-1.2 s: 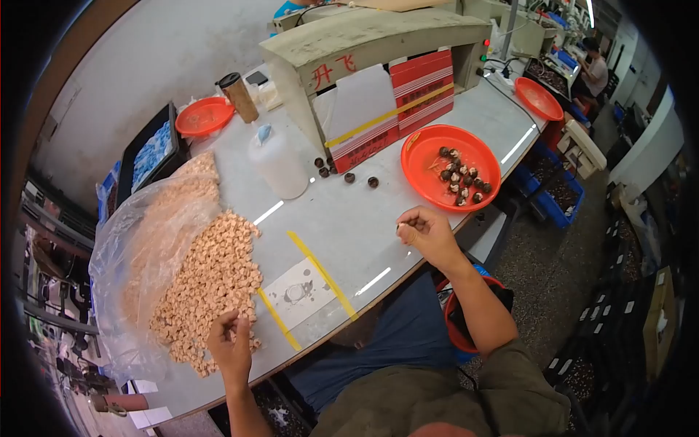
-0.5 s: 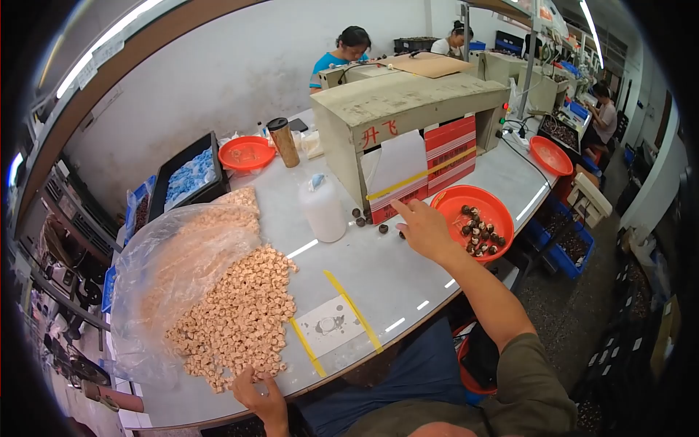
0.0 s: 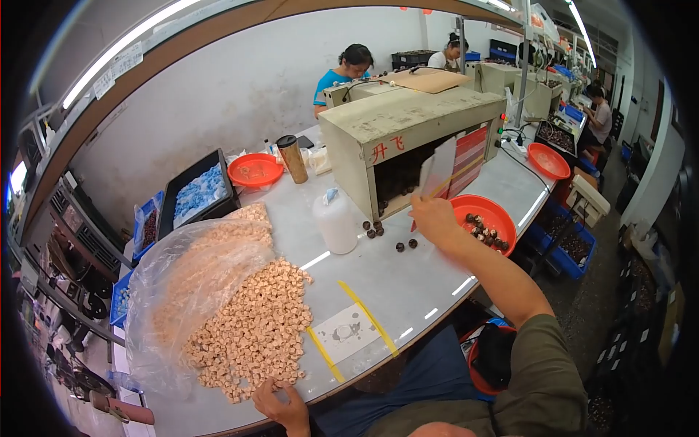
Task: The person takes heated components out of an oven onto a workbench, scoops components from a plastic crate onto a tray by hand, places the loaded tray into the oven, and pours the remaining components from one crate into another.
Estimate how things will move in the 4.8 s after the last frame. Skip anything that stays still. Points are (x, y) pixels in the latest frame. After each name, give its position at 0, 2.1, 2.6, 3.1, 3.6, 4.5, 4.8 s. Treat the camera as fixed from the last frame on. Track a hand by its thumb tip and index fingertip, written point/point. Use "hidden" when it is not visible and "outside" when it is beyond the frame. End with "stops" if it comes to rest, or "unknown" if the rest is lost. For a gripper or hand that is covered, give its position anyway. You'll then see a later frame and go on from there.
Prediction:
red and white cardboard cover: (450, 167) (503, 201) stops
batch of dark brown round components: (400, 186) hidden (398, 204) (388, 215) (398, 230) (401, 239) (402, 232)

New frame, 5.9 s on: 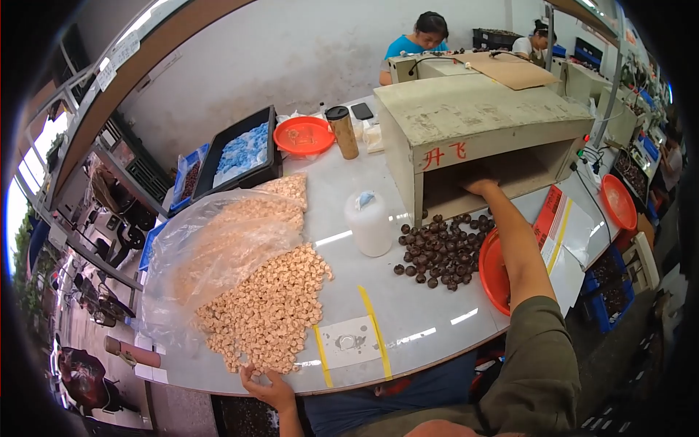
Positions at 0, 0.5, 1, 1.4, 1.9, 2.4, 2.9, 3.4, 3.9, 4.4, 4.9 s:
batch of dark brown round components: (442, 251) (441, 248) (435, 254) (432, 258) (432, 258) (434, 257) (427, 268) (429, 269) (421, 268) (418, 273) (428, 270)
right hand: (459, 178)/(471, 162) (467, 210)/(475, 204) (437, 224)/(443, 217) (429, 168)/(430, 163) (422, 174)/(424, 171) (425, 214)/(426, 206) (407, 250)/(417, 239) (452, 218)/(466, 206) (427, 239)/(438, 228) (443, 270)/(447, 251) (553, 316)/(558, 292)

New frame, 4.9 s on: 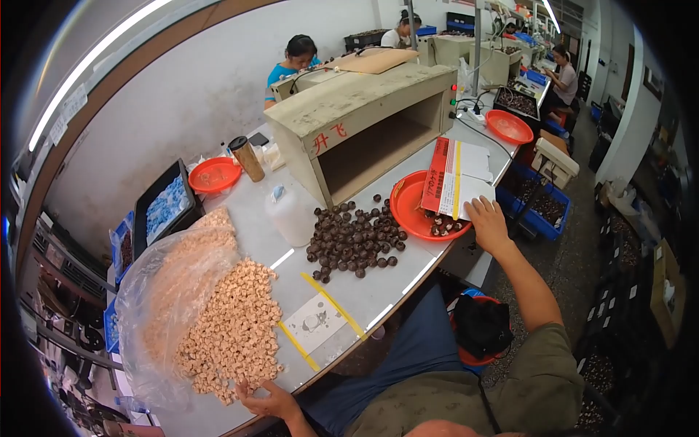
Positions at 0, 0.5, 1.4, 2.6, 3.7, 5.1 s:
red and white cardboard cover: (459, 178) (503, 118) (342, 97) stops
round red plastic tray: (424, 205) (424, 205) (424, 205) (537, 227) (497, 239) (519, 302)
handful of brown and cream components: (443, 224) (443, 224) (443, 224) (524, 241) hidden hidden
left hand: (261, 384)/(236, 386) (257, 382)/(237, 391) (259, 386)/(237, 389) (269, 373)/(248, 379) (258, 383)/(240, 383) (444, 386)/(455, 371)
right hand: (479, 224)/(471, 203) (536, 153)/(538, 140) (365, 128)/(374, 113) (551, 251)/(547, 248) (499, 248)/(507, 248) (529, 336)/(527, 330)

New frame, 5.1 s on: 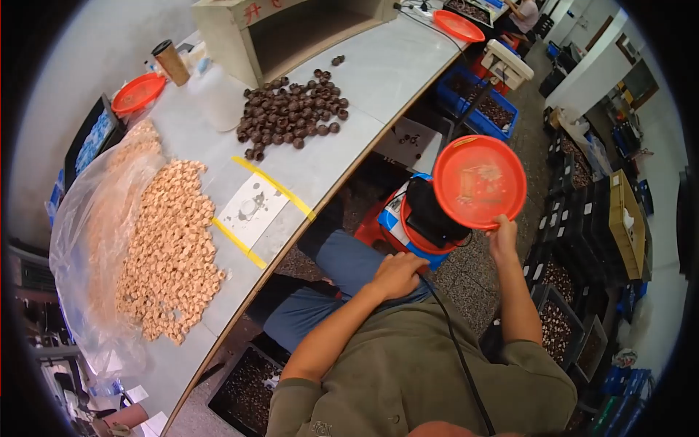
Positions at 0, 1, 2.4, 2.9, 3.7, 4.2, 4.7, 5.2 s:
round red plastic tray: (479, 181) (295, 249) (288, 247) (292, 243) (297, 238) (312, 227) stops
blue and white box stacked with red basin and black bag: (427, 221) (427, 221) (429, 221) (430, 222) (447, 231) (449, 233) (458, 235) (453, 243)
left hand: (413, 273)/(422, 254) (340, 300)/(310, 276) (328, 306)/(297, 279) unknown
right hand: (496, 217)/(493, 211) (393, 256)/(389, 252) (431, 255)/(439, 247) (436, 258)/(447, 243) (469, 262)/(472, 242) (454, 263)/(452, 267) (469, 263)/(462, 261) (483, 255)/(473, 253)

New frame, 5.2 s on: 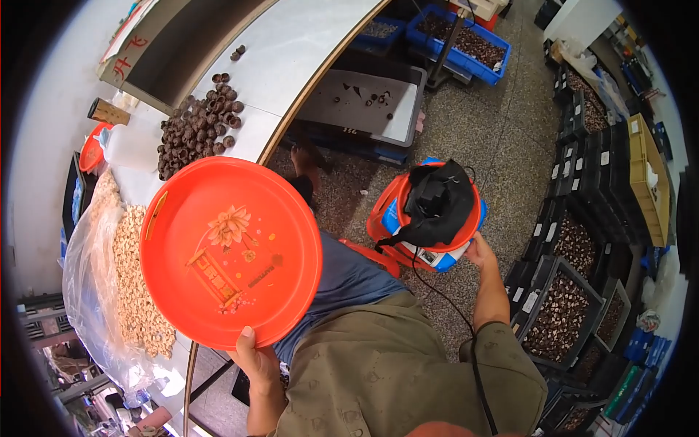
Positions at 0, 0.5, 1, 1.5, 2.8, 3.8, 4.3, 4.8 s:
round red plastic tray: (230, 253) (231, 252) (189, 313) (215, 373) (220, 362) (249, 370) (253, 365) (265, 359)
scoop of wet brown round components: hidden hidden hidden hidden hidden (267, 390) (275, 387) (266, 361)
blue and white box stacked with red basin and black bag: (437, 215) (409, 200) (388, 193) stops
left hand: (245, 330)/(221, 302) (244, 329)/(223, 304) (231, 364)/(213, 347) (262, 396)/(245, 385) outside (278, 399)/(274, 409) (268, 394)/(269, 403) (259, 368)/(256, 369)
right hand: (470, 230)/(461, 225) (445, 204)/(442, 195) (437, 175)/(436, 178) (227, 359)/(231, 347) (219, 344)/(210, 345) (257, 360)/(248, 362) (265, 362)/(257, 361) (279, 361)/(275, 358)

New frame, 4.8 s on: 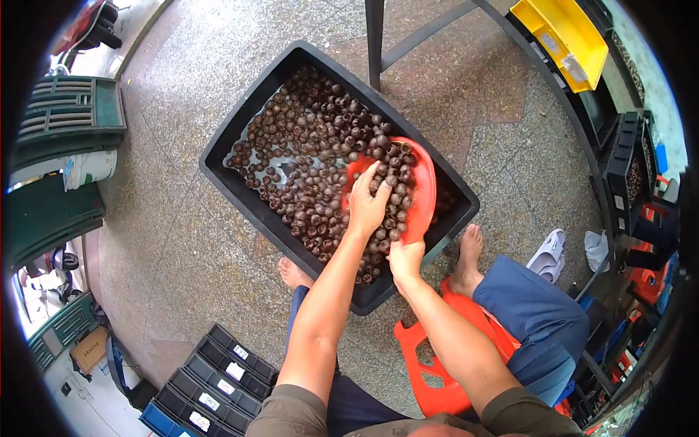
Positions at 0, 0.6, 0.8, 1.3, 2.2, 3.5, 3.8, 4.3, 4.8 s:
round red plastic tray: (398, 194) (378, 224) (412, 296) hidden hidden hidden (527, 359) (439, 208) (445, 200)
scoop of wet brown round components: (387, 188) (371, 215) (398, 282) outside hidden hidden hidden hidden hidden
black plastic crate of components: (337, 177) (337, 177) (337, 177) (337, 177) (337, 177) (337, 177) (337, 177) (335, 183) (330, 228)
left hand: (387, 184)/(377, 165) (257, 241)/(243, 225) (217, 321)/(205, 296) unknown
right hand: (395, 238)/(399, 226) (404, 270)/(403, 257) (447, 342)/(445, 331) unknown

